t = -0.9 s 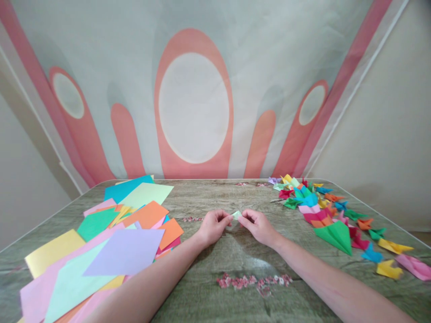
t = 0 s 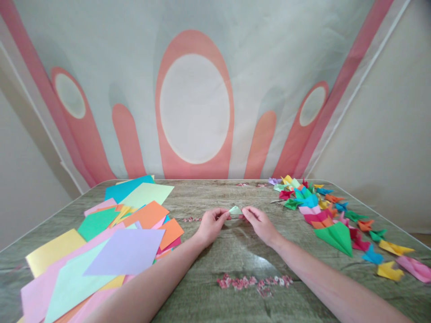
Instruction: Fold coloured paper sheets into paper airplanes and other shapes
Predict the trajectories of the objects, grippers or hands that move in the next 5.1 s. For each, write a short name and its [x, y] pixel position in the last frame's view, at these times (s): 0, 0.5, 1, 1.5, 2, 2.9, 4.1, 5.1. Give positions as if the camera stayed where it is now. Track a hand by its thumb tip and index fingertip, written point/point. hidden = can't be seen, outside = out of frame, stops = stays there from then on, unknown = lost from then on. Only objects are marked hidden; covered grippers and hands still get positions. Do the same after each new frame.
small light green origami boat: [235, 212] [235, 212] [234, 215] [236, 222] [239, 224] [235, 226] [234, 223] [233, 217]
left hand: [230, 213]/[232, 217] [230, 212]/[233, 208] [232, 217]/[232, 211] [234, 219]/[232, 218] [237, 227]/[238, 225] [233, 224]/[235, 223] [230, 219]/[231, 221] [222, 213]/[222, 215]
right hand: [243, 212]/[241, 217] [241, 216]/[239, 215] [238, 221]/[237, 219] [241, 217]/[241, 218] [246, 223]/[238, 220] [239, 223]/[237, 225] [241, 222]/[237, 224] [244, 216]/[242, 218]

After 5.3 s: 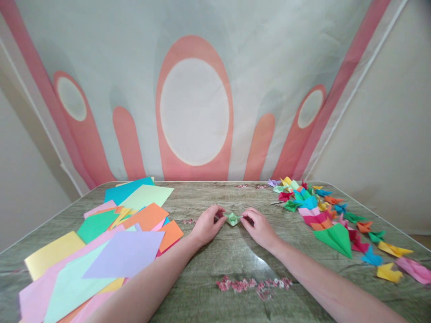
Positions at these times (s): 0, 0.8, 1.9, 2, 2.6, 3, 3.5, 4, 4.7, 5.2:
small light green origami boat: [232, 219] [232, 217] [232, 218] [232, 218] [232, 219] [233, 217] [275, 204] [294, 214] stops
right hand: [243, 219]/[241, 221] [243, 217]/[242, 221] [242, 217]/[239, 220] [242, 217]/[239, 220] [243, 216]/[240, 215] [242, 216]/[239, 216] [284, 200]/[282, 202] unknown

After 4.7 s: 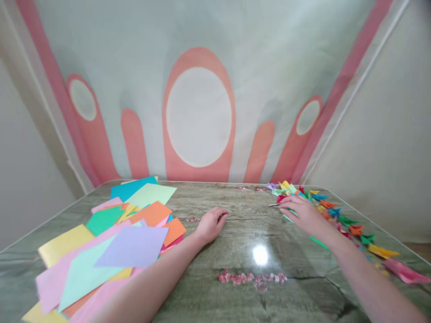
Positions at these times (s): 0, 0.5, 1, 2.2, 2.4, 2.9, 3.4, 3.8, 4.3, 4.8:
lavender paper sheet: [134, 246] [134, 246] [134, 252] [172, 219] [215, 213] [239, 218] [247, 222] [244, 224] [241, 224] [240, 226]
left hand: [226, 217]/[229, 216] [225, 222]/[228, 216] [159, 241]/[166, 228] [171, 214]/[172, 210] [213, 215]/[214, 215] [229, 229]/[230, 229] [233, 221]/[231, 230] [231, 221]/[234, 219] [257, 274]/[259, 241] unknown
right hand: [282, 212]/[277, 211] [237, 250]/[229, 241] [238, 248]/[230, 241] [238, 249]/[231, 236] [242, 243]/[244, 217] [257, 227]/[253, 228] [259, 220]/[262, 231] [257, 220]/[257, 226] [256, 220]/[256, 226] [254, 223]/[251, 221]

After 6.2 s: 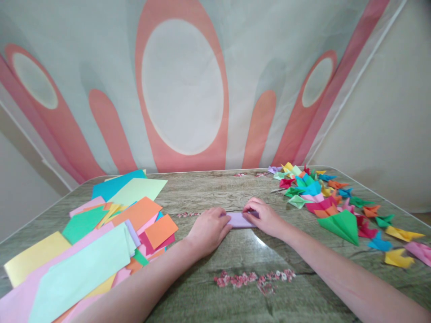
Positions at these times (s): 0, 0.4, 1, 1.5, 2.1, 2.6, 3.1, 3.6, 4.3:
lavender paper sheet: [238, 220] [235, 220] [236, 220] [235, 220] [235, 221] [235, 221] [236, 221] [232, 215] [231, 214]
left hand: [232, 226]/[233, 221] [229, 224]/[227, 218] [227, 229]/[230, 226] [226, 230]/[231, 224] [233, 229]/[234, 222] [233, 228]/[233, 220] [232, 230]/[238, 226] [226, 224]/[232, 220] [242, 240]/[238, 220]
right hand: [245, 214]/[244, 215] [245, 215]/[244, 215] [245, 215]/[244, 215] [242, 220]/[242, 216] [242, 222]/[241, 216] [243, 222]/[242, 216] [243, 222]/[242, 216] [242, 221]/[235, 219] [244, 227]/[235, 219]

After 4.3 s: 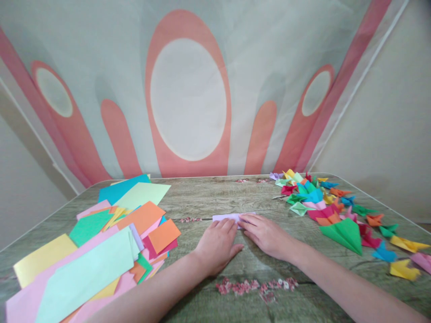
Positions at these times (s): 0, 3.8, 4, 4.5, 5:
left hand: [244, 247]/[241, 226] [240, 242]/[241, 229] [239, 240]/[241, 228] [231, 227]/[234, 222] [230, 226]/[234, 223]

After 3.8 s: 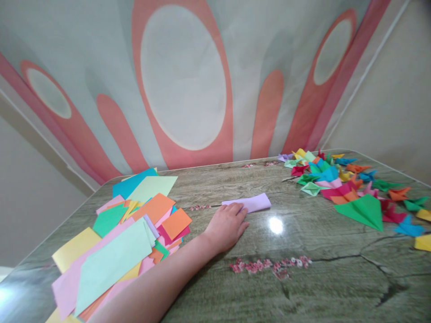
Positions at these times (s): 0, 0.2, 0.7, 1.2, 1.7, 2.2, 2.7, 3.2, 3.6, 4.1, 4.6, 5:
left hand: [249, 225]/[249, 213] [248, 224]/[250, 212] [239, 212]/[243, 207] [239, 211]/[242, 207] [243, 217]/[241, 207] [244, 219]/[240, 205] [252, 229]/[245, 210] [251, 228]/[245, 211] [251, 228]/[245, 210] [251, 226]/[248, 211] [241, 221]/[239, 214] [226, 222]/[226, 222]

